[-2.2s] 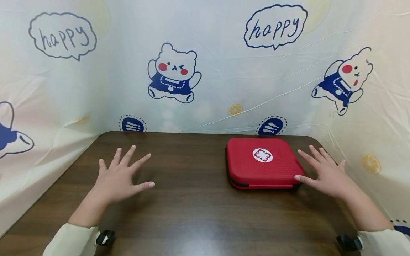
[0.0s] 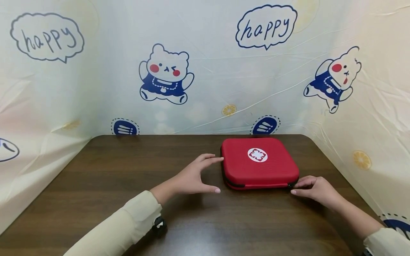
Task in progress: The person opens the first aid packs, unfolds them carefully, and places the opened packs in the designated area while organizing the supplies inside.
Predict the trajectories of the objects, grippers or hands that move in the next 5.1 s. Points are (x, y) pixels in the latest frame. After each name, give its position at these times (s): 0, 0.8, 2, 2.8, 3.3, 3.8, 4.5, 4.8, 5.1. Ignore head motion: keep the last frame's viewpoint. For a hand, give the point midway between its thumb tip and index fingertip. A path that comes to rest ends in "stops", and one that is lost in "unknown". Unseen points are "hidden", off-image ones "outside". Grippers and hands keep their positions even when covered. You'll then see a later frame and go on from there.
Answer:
red first aid case: (259, 163) (260, 163) (260, 163) (256, 163) (255, 163) (248, 163) (237, 163) (236, 162) (234, 161)
left hand: (216, 174) (232, 173) (233, 174) (226, 172) (226, 173) (215, 166) (196, 153) (197, 151) (204, 152)
right hand: (286, 191) (289, 191) (296, 173) (288, 168) (282, 159) (279, 165) (269, 179) (264, 182) (258, 186)

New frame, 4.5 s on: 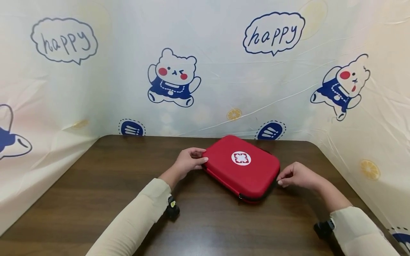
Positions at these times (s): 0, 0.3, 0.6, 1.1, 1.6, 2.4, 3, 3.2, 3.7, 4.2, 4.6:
red first aid case: (242, 167) (240, 166) (238, 164) (238, 165) (239, 165) (240, 165) (240, 165) (240, 165) (243, 168) (240, 174) (236, 177)
left hand: (201, 156) (202, 154) (208, 155) (210, 156) (211, 156) (213, 157) (213, 157) (213, 157) (215, 158) (214, 160) (212, 161)
right hand: (273, 184) (268, 187) (261, 191) (263, 191) (273, 183) (272, 170) (268, 164) (267, 162) (266, 158) stops

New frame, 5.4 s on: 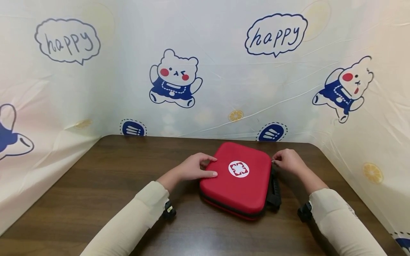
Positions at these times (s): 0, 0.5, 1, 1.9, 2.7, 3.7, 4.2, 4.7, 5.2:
red first aid case: (238, 179) (236, 180) (235, 177) (235, 174) (231, 170) (229, 169) (229, 169) (231, 171) (231, 172)
left hand: (210, 168) (207, 173) (200, 167) (192, 159) (195, 156) (197, 157) stops
right hand: (268, 162) (268, 164) (269, 167) (273, 179) (267, 183) (265, 183) (265, 178) (263, 169) (261, 165)

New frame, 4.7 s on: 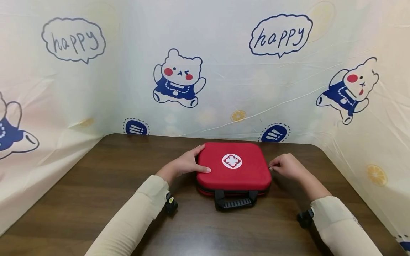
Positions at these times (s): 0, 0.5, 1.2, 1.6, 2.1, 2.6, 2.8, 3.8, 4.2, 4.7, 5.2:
left hand: (201, 157) (202, 158) (206, 159) (206, 165) (197, 159) (194, 153) (196, 154) (198, 155) (199, 153) (194, 155) (189, 161)
right hand: (265, 169) (264, 165) (261, 157) (265, 159) (267, 168) (266, 178) (265, 182) (257, 184) (256, 182) (250, 175) (229, 176)

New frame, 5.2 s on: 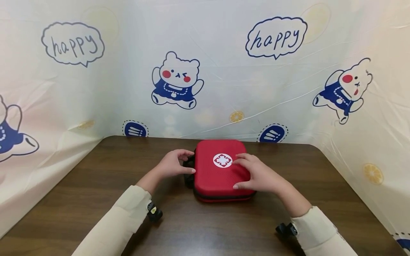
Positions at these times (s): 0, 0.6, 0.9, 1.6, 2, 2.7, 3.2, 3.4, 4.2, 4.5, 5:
red first aid case: (224, 171) (224, 171) (224, 171) (223, 168) (223, 166) (224, 166) (228, 167) (229, 167) (242, 167) (245, 169) (247, 172)
left hand: (188, 162) (182, 177) (182, 182) (188, 181) (190, 180) (190, 180) (187, 181) (186, 181) (182, 179) stops
right hand: (227, 176) (210, 184) (209, 185) (211, 179) (214, 175) (226, 170) (239, 164) (244, 162) (293, 156) (300, 166) (307, 179)

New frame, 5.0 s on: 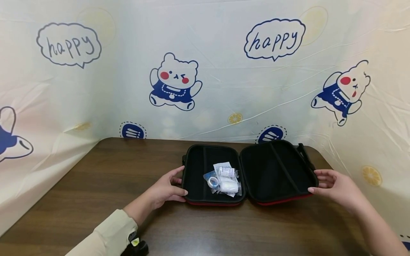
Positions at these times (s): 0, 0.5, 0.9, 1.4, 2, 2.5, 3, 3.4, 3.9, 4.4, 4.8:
wrapped bandage roll with printed label: (226, 171) (226, 171) (226, 171) (226, 171) (226, 171) (226, 171) (226, 171) (227, 171) (231, 163) (243, 153) (255, 150)
right hand: (306, 181) (303, 192) (300, 187) (268, 172) (242, 167) (230, 165) (225, 168) (222, 172) (226, 164) (240, 154) (253, 150)

